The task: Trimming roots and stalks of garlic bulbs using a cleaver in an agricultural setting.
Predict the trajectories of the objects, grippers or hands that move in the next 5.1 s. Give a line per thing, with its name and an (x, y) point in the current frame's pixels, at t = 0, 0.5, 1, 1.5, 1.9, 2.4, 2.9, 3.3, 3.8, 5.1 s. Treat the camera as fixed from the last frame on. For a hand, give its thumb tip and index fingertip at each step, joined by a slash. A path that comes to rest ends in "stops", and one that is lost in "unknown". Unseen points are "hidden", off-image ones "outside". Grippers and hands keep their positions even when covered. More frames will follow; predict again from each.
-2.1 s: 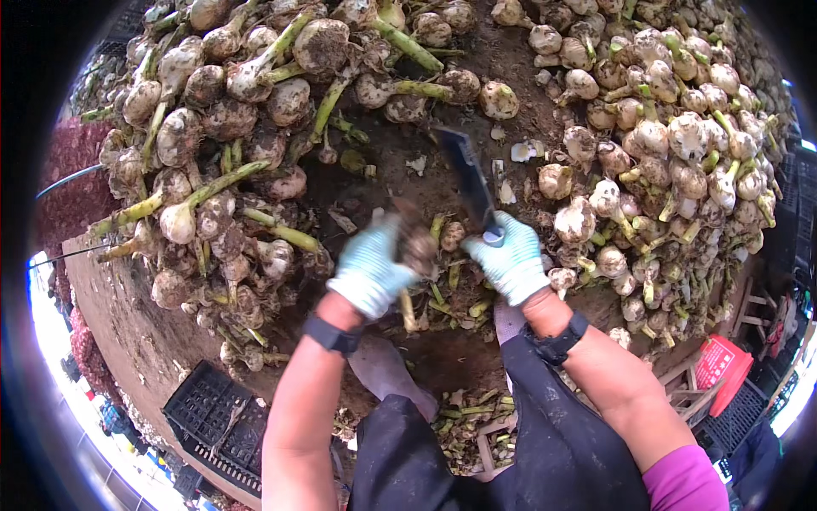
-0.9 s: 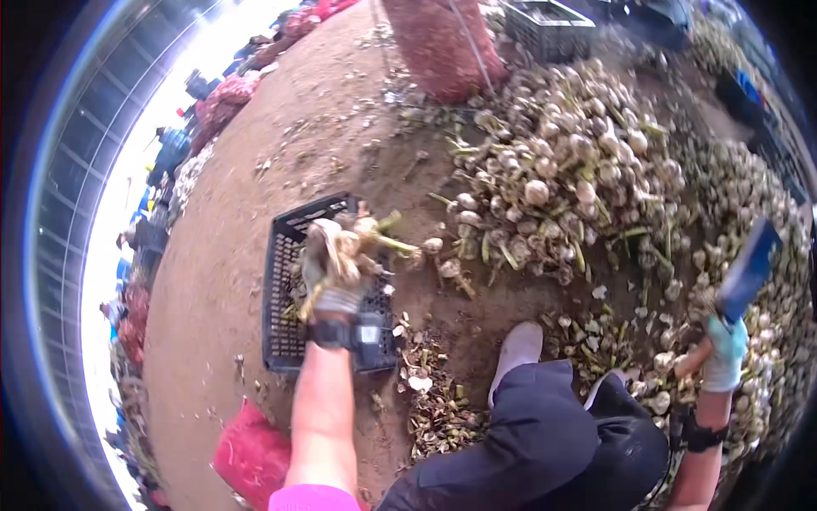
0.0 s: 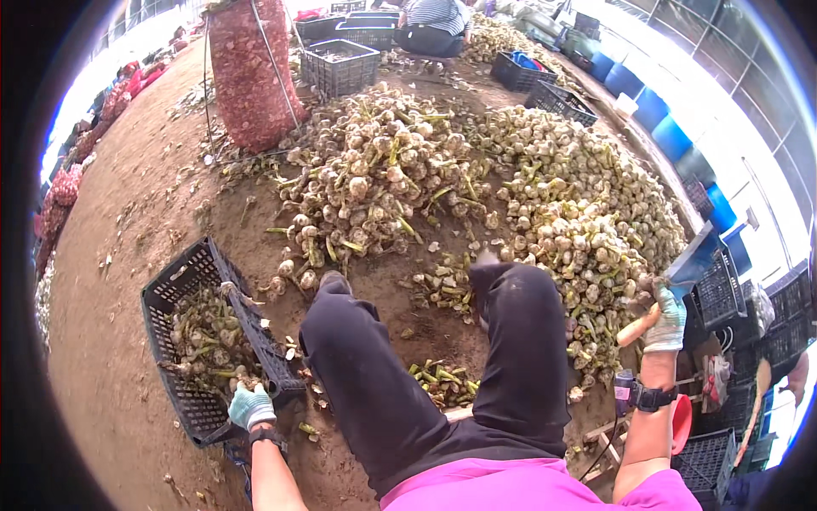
blue-bladed cleaver: (689, 264) (685, 281) (650, 290) (610, 298) (593, 302) (594, 232) (587, 203) (569, 200) (566, 223) (428, 264)
black plastic crate: (214, 342) (210, 345) (210, 341) (214, 341) (216, 342) (227, 321) stops
left hand: (254, 384)/(242, 385) (250, 384)/(236, 383) (245, 390)/(234, 385) (242, 381)/(237, 387) (243, 370)/(233, 371) (319, 314)/(294, 308) (307, 312)/(281, 312) (326, 315)/(298, 317) (346, 332)/(327, 323) (433, 251)/(424, 244)
right hand: (660, 283)/(655, 281) (661, 299)/(660, 299) (620, 312)/(619, 312) (579, 319)/(583, 316) (566, 323)/(566, 322) (577, 253)/(578, 258) (579, 227)/(575, 234) (564, 221)/(562, 228) (554, 246)/(552, 251) (457, 274)/(455, 263)

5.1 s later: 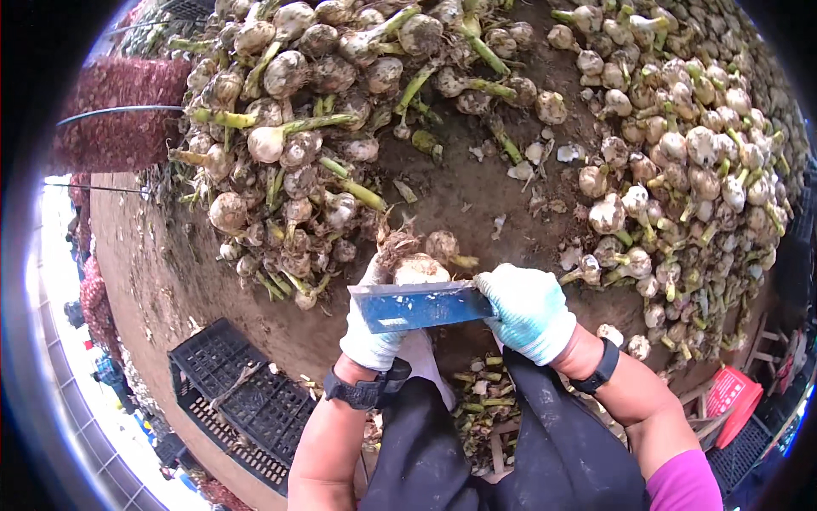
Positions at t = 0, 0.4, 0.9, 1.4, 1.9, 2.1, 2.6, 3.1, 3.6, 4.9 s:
blue-bladed cleaver: (424, 307) (410, 335) (401, 350) (439, 299) (491, 221) (457, 266) (536, 206) (528, 215) (409, 334) (532, 218)
garlic bulb with dry stalk: (420, 272) (428, 286) (420, 295) (429, 331) (461, 305) (443, 324) (409, 297) hidden hidden hidden
garlic bulb with green stalk: (442, 245) (442, 245) (442, 245) (442, 245) (442, 245) (442, 245) (442, 245) (440, 257) (431, 287) (410, 292)
left hand: (424, 286)/(408, 250) (393, 268)/(423, 257) (415, 294)/(416, 269) (424, 316)/(440, 294) (451, 327)/(418, 251) (417, 305)/(429, 278) (411, 285)/(405, 262) (447, 271)/(423, 253) (417, 285)/(426, 268) (422, 286)/(413, 258)
right hand: (489, 307)/(482, 285) (477, 320)/(482, 312) (469, 324)/(468, 313) (503, 284)/(498, 274) (471, 312)/(477, 283) (469, 336)/(470, 293) (535, 258)/(544, 248) (526, 274)/(540, 261) (477, 319)/(480, 312) (528, 266)/(536, 253)

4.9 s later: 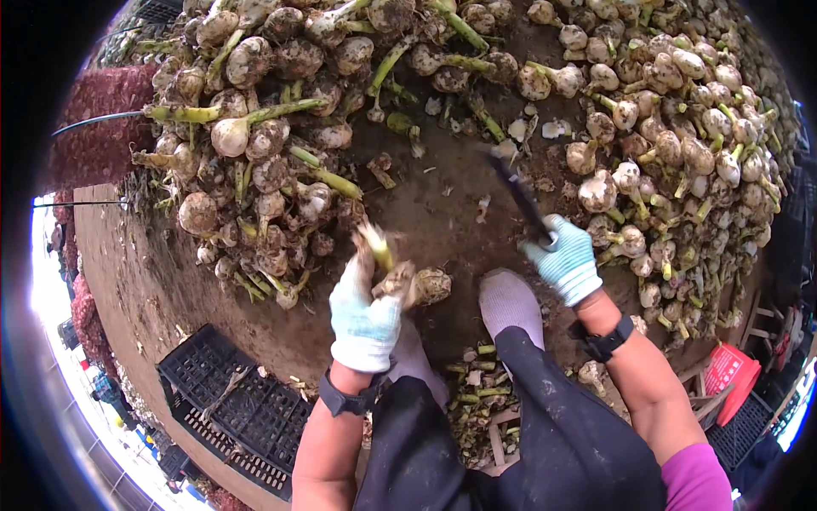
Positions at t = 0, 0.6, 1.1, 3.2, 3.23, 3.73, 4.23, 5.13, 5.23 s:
blue-bladed cleaver: (521, 198) (449, 254) (396, 350) (480, 201) (476, 205) (370, 356) (407, 307) (437, 282) (502, 224)
muddy garlic bulb: (431, 285) (419, 283) (409, 292) hidden hidden hidden hidden hidden hidden
garlic bulb with stalk: (287, 298) (287, 298) (287, 298) (281, 301) (283, 303) (362, 310) (397, 350) (389, 331) (365, 319)
left hand: (408, 276)/(395, 245) (443, 299)/(421, 268) (377, 274)/(408, 271) (301, 297)/(293, 293) (306, 303)/(292, 295) (352, 301)/(383, 287) (383, 321)/(410, 296) (423, 310)/(418, 282) (412, 295)/(403, 264)
right hand: (519, 249)/(527, 234) (499, 287)/(500, 270) (468, 323)/(462, 308) (474, 272)/(489, 259) (471, 275)/(485, 261) (443, 331)/(430, 311) (462, 289)/(454, 279) (486, 286)/(471, 269) (518, 266)/(516, 253)

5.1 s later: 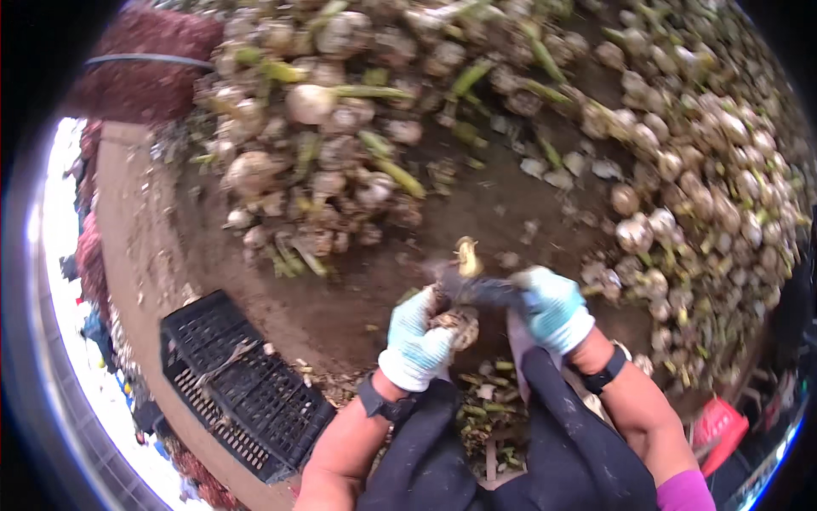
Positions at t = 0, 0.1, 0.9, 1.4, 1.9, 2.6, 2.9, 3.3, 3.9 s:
blue-bladed cleaver: (479, 291) (546, 248) (541, 226) (527, 232) (447, 330) (546, 228) (522, 230) (474, 291) (592, 221)
garlic bulb with stalk: (456, 328) (451, 308) hidden hidden hidden hidden hidden hidden hidden
garlic bulb with green stalk: hidden hidden (391, 265) (409, 277) (455, 288) (506, 345) (490, 300) (472, 335) hidden
left hand: (468, 315)/(468, 288) (465, 298)/(459, 268) (390, 298)/(384, 265) (422, 296)/(383, 284) (417, 273)/(449, 267) (530, 375)/(516, 309) (523, 350)/(485, 259) (481, 308)/(475, 283) (413, 270)/(372, 243)
right hand: (525, 304)/(514, 285) (554, 290)/(554, 278) (519, 287)/(531, 278) (509, 297)/(522, 285) (518, 326)/(511, 309) (569, 268)/(572, 258) (510, 301)/(506, 293) (524, 308)/(522, 282) (566, 274)/(577, 265)

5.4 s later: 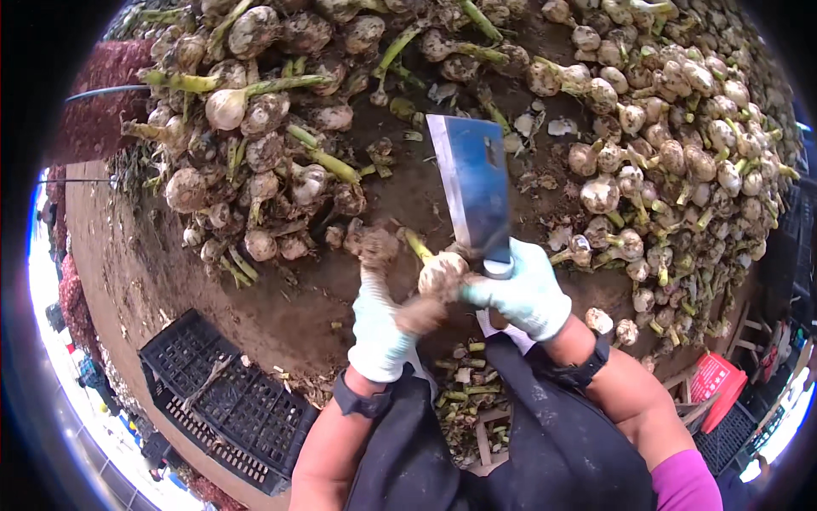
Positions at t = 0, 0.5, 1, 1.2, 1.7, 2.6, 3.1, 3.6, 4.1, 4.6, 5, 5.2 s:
blue-bladed cleaver: (472, 189) (513, 205) (490, 197) (476, 191) (376, 319) (419, 249) (447, 206) (444, 250) (510, 196) (359, 339) (372, 354) (399, 356)
muddy garlic bulb with green stalk: (443, 275) (391, 284) hidden hidden hidden hidden hidden hidden hidden hidden hidden hidden
round garlic bulb with stalk: (260, 244) (260, 244) (263, 239) (285, 235) (383, 281) (431, 342) (424, 293) (385, 311) hidden hidden hidden hidden
muddy garlic bulb: hidden hidden hidden hidden (286, 249) (286, 249) (286, 249) (286, 249) (286, 248) (370, 285) (385, 299) (392, 307)
left hand: (423, 294)/(398, 242) (400, 285)/(381, 247) (271, 233)/(244, 261) (304, 236)/(259, 247) (373, 287)/(374, 253) (458, 363)/(439, 282) (456, 320)/(402, 243) (396, 302)/(383, 276) (309, 263)/(258, 251) (310, 274)/(355, 259) (358, 286)/(375, 266) (379, 300)/(393, 284)
right hand: (451, 293)/(454, 260) (516, 260)/(523, 243) (479, 263)/(492, 254) (465, 265)/(480, 252) (440, 307)/(441, 300) (492, 261)/(496, 249) (438, 295)/(444, 276) (499, 268)/(491, 253) (499, 258)/(513, 247) (435, 314)/(431, 301) (443, 323)/(434, 304) (451, 309)/(439, 296)

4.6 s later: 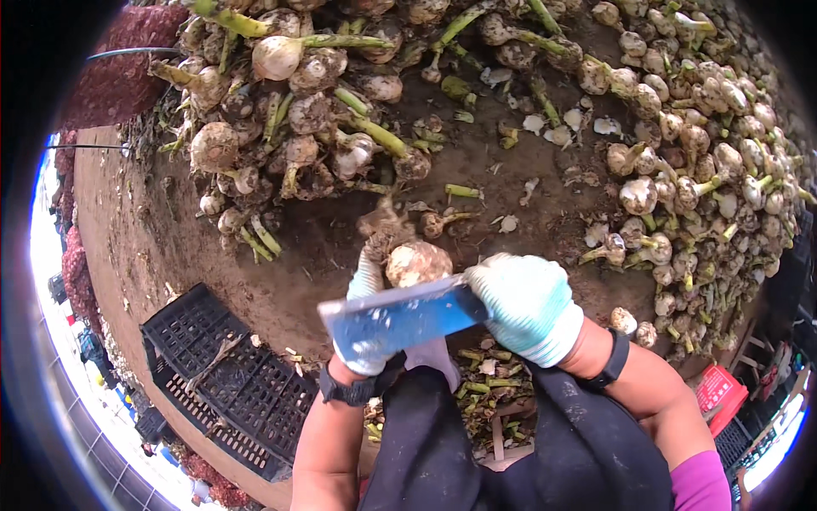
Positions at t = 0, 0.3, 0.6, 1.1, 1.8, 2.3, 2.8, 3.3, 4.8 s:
blue-bladed cleaver: (403, 322) (416, 339) (442, 341) (513, 182) (549, 193) (531, 191) (480, 240) (518, 181) (609, 180)
muddy garlic bulb: (417, 264) (432, 281) (442, 289) (479, 277) (628, 290) hidden hidden hidden hidden
muddy garlic bulb with stalk: (368, 216) (368, 216) (368, 216) (368, 216) (368, 216) (388, 247) (439, 311) (485, 267) hidden
small brown garlic bulb: (412, 165) (412, 165) (412, 165) (412, 165) (412, 165) (442, 172) (567, 195) (567, 195) (548, 197)
left hand: (354, 248)/(403, 237) (407, 265)/(422, 246) (431, 281)/(443, 265) (510, 311)/(433, 215) (526, 318)/(521, 247) (397, 246)/(386, 237) (454, 312)/(446, 262) (497, 311)/(460, 229) (564, 223)/(523, 197)
right hand: (485, 299)/(484, 285) (491, 309)/(485, 289) (498, 296)/(489, 282) (497, 282)/(494, 261) (550, 250)/(559, 235) (528, 260)/(545, 246) (524, 261)/(525, 251) (508, 275)/(509, 264) (581, 227)/(592, 218)

